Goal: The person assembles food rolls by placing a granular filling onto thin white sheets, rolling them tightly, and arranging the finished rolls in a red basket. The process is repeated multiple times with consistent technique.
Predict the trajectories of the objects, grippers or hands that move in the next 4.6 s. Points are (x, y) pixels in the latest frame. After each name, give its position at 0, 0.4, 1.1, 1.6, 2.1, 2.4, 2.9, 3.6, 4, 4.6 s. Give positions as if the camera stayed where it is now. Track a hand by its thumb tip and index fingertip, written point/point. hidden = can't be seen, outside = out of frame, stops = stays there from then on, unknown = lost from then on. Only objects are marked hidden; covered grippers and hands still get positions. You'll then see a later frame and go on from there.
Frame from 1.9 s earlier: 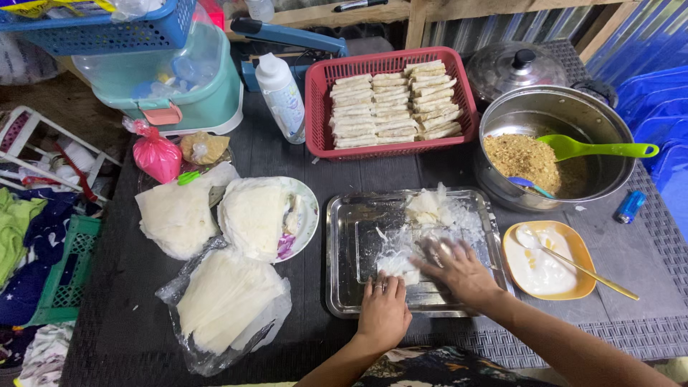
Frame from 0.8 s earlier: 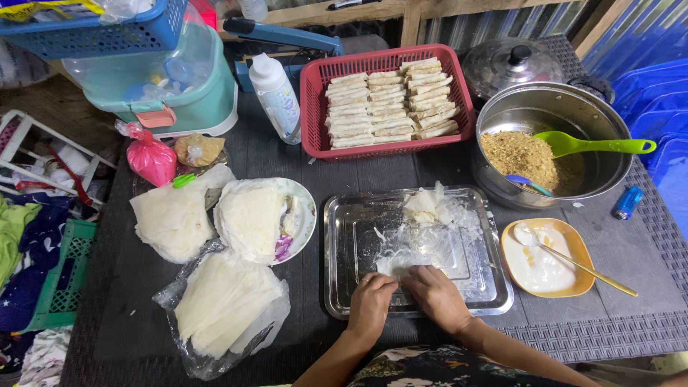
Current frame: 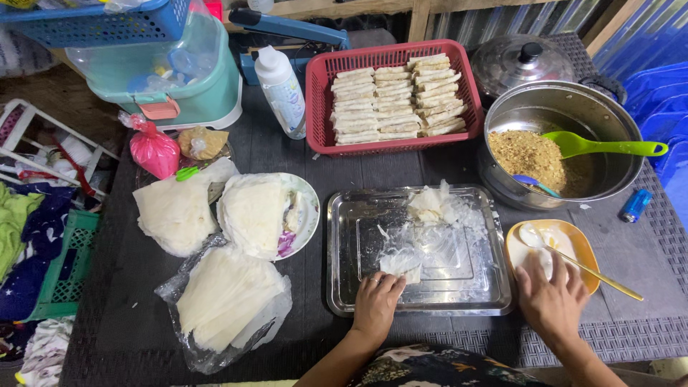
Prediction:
left hand: (392, 293)/(401, 279) (394, 293)/(401, 281) (393, 291)/(399, 280) (397, 280)/(400, 272) (394, 272)/(394, 272) (388, 271)/(392, 270) (387, 280)/(389, 276) (383, 271)/(389, 269) (386, 264)/(386, 267) (386, 269)/(391, 265)
right hand: (517, 270)/(529, 253) (430, 279)/(410, 253) (416, 296)/(408, 281) (413, 282)/(408, 272) (409, 271)/(407, 270) (410, 273)/(403, 267) (412, 281)/(403, 267) (411, 280)/(404, 267) (412, 276)/(405, 265) (413, 276)/(401, 261)

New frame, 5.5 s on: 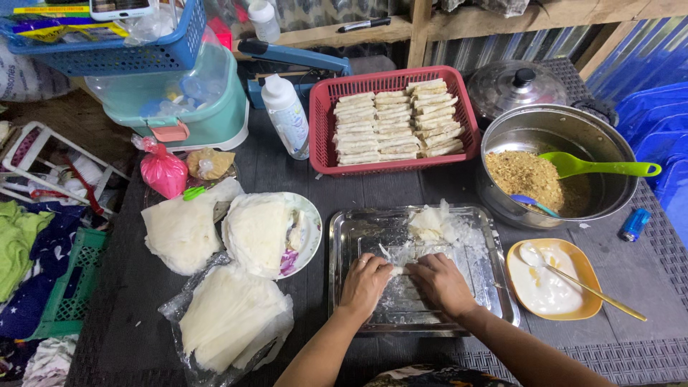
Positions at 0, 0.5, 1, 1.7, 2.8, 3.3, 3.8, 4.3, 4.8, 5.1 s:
thin white spring roll wrapper: (399, 271) (396, 254) (381, 198) (355, 137) hidden hidden hidden hidden hidden hidden
thin white spring roll wrapper: hidden hidden hidden hidden (277, 232) (400, 288) (426, 287) (430, 279) (429, 273) (430, 273)
small blue plastic spoon: (533, 203) (533, 203) (533, 203) (533, 203) (533, 203) (533, 203) (533, 203) (533, 203) (530, 190) (534, 178)
left hand: (388, 278)/(390, 268) (393, 266)/(392, 251) (373, 201)/(372, 193) (345, 140)/(347, 140) (276, 213)/(270, 209) (396, 267)/(394, 230) (427, 293)/(421, 259) (414, 271)/(411, 260) (413, 271)/(406, 262) (413, 271)/(407, 263)
right hand: (414, 278)/(408, 264) (415, 259)/(413, 248) (398, 197)/(395, 191) (366, 137)/(368, 134) (397, 226)/(394, 217) (414, 251)/(407, 236) (449, 278)/(440, 255) (496, 268)/(491, 251) (548, 200)/(541, 194) (540, 193)/(538, 186)

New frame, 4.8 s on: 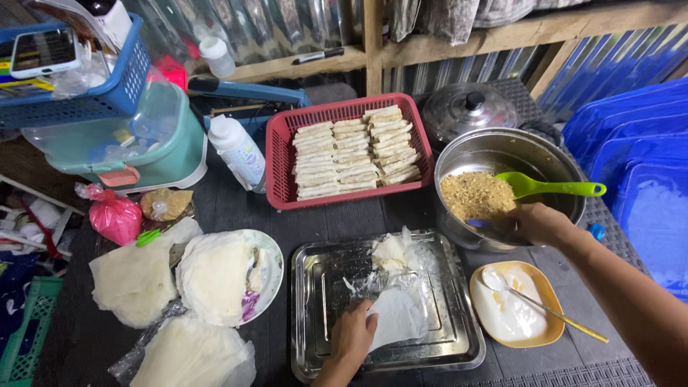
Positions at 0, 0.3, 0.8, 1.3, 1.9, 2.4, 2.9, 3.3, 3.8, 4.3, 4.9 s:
thin white spring roll wrapper: (393, 316) (394, 316) (394, 315) (389, 316) (386, 318) (378, 320) (372, 319) (374, 319) (376, 320) (376, 323) (369, 326)
small blue plastic spoon: (487, 225) (489, 214) (488, 208) (497, 221) (498, 217) (450, 246) (383, 328) (386, 334) (387, 333) (386, 325) (477, 202)
left hand: (376, 315)/(370, 305) (376, 316)/(370, 306) (374, 314)/(370, 304) (371, 321)/(358, 296) (359, 362)/(371, 332) (353, 342)/(352, 337) (351, 347)/(349, 347) (350, 344)/(349, 344) (351, 346)/(351, 346) (351, 348)/(349, 348) (348, 352)/(343, 325)
right hand: (508, 230)/(502, 224) (499, 225)/(498, 217) (513, 213)/(511, 203) (507, 220)/(509, 220) (511, 217)/(511, 219) (478, 250)/(471, 244) (399, 334)/(402, 323) (411, 346)/(407, 334) (417, 344)/(411, 332) (410, 344)/(409, 327) (508, 221)/(508, 211)

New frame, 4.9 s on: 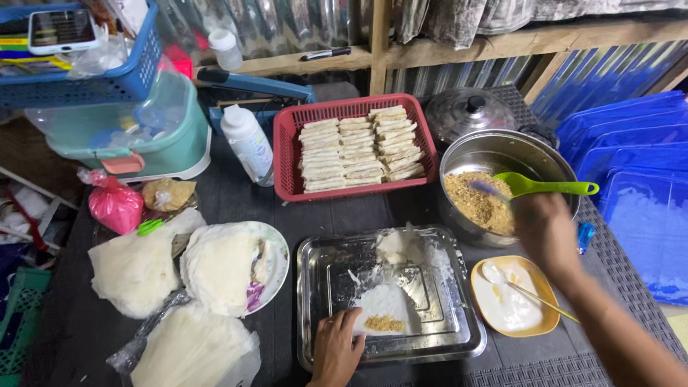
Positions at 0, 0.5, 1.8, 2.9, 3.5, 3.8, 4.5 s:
small blue plastic spoon: (491, 191) (491, 192) (497, 204) (397, 307) (505, 205) (516, 215) (516, 215)
left hand: (361, 335)/(357, 309) (364, 334)/(359, 306) (369, 330)/(366, 324) (368, 329)/(364, 331) (369, 326)/(364, 327) (370, 324)/(364, 323) (365, 306)/(365, 305)
right hand: (520, 209)/(520, 201) (507, 193)/(510, 198) (516, 210)/(518, 204) (415, 323)/(411, 308) (537, 214)/(548, 202) (429, 336)/(424, 322) (425, 323)/(409, 309)

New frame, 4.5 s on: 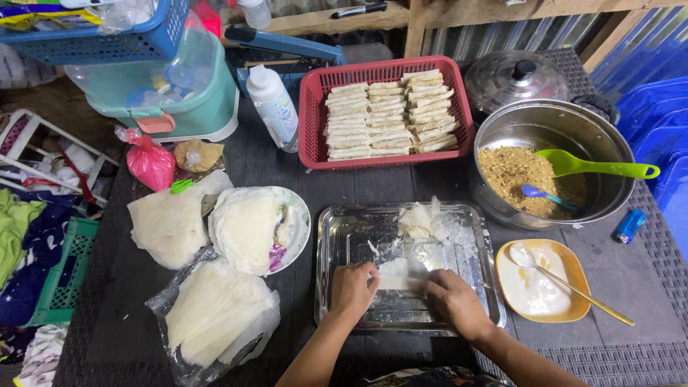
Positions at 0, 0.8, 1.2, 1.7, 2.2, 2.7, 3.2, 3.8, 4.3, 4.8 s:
left hand: (376, 279)/(375, 277) (392, 298)/(397, 278) (393, 306)/(398, 286) (395, 311)/(409, 283) (401, 315)/(400, 305) (395, 311)/(399, 290) (380, 287)/(367, 276) (385, 289)/(384, 281) (402, 316)/(401, 293) (411, 315)/(401, 283)
right hand: (435, 299)/(420, 284) (413, 297)/(408, 282) (412, 295)/(407, 281) (433, 288)/(446, 289) (416, 290)/(419, 283) (420, 296)/(413, 280) (401, 317)/(402, 286) (403, 316)/(404, 289) (416, 309)/(414, 269) (501, 289)/(512, 262)

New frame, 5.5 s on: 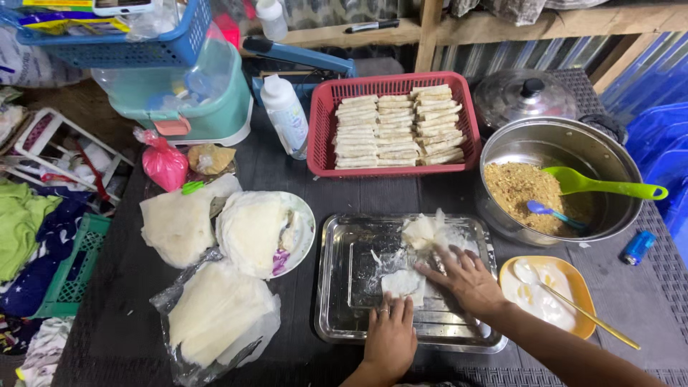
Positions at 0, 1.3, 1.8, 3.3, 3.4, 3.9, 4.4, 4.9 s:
left hand: (412, 330)/(405, 297) (413, 328)/(405, 299) (411, 329)/(406, 300) (409, 328)/(404, 300) (409, 328)/(403, 299) (407, 326)/(402, 300) (399, 308)/(401, 296) (398, 299)/(399, 295)
right hand: (456, 288)/(416, 267) (445, 303)/(444, 270) (440, 302)/(434, 268) (427, 302)/(392, 270) (431, 302)/(400, 268) (444, 311)/(422, 289) (415, 312)/(409, 295) (417, 303)/(411, 291)

